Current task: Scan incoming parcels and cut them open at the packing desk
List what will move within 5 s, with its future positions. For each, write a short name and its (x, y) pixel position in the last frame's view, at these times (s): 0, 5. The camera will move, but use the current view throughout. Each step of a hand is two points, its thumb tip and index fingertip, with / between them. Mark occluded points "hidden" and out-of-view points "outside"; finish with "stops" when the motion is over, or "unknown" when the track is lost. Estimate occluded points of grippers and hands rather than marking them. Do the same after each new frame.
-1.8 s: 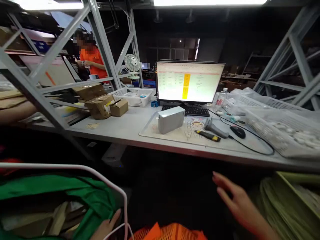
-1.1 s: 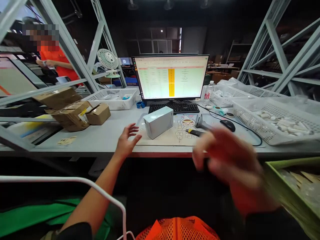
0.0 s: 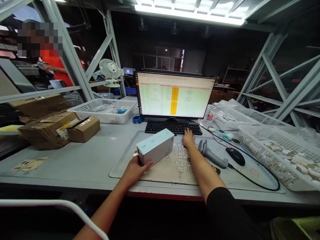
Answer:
left hand: (151, 160)/(142, 156) outside

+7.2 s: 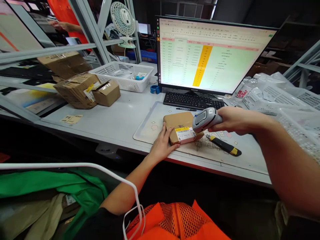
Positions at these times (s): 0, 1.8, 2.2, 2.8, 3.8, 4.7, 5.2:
flat brown cardboard parcel: (181, 127) (177, 130) (169, 118) (173, 120) (173, 124) (179, 131) (175, 121)
gray handheld barcode scanner: (208, 120) (236, 133) stops
black and yellow utility knife: (224, 145) (224, 145) (224, 145) (213, 129) (204, 133) (213, 134) (205, 134)
left hand: (179, 145)/(173, 127) (169, 143)/(164, 127) (152, 120)/(157, 123) (165, 116)/(157, 113) (168, 112)/(167, 109) (179, 156)/(182, 135) (187, 134)/(172, 124)

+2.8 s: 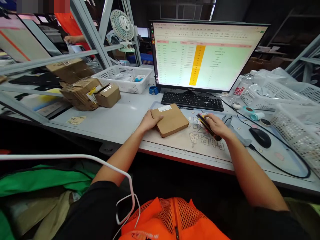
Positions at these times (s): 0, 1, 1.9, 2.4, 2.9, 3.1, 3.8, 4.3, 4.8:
flat brown cardboard parcel: (170, 119) (170, 123) (173, 129) (171, 121) (171, 120) (171, 120) (169, 125) (170, 121) (170, 127)
black and yellow utility knife: (209, 127) (199, 131) (208, 132) (200, 132) (196, 135) (196, 141) (177, 112) (210, 127) (217, 135)
left hand: (162, 116)/(155, 113) (165, 112)/(164, 109) (173, 153)/(176, 133) (182, 133)/(169, 123) (168, 132)/(162, 116) (167, 132)/(162, 116) (166, 134)/(166, 125) (168, 124)/(167, 120) (172, 124)/(169, 111)
right hand: (202, 120)/(201, 120) (188, 121)/(187, 124) (196, 120)/(196, 119) (188, 121)/(189, 120) (184, 123)/(184, 121) (185, 129)/(185, 127) (163, 117)/(164, 114) (210, 129)/(205, 123) (171, 136)/(171, 129)

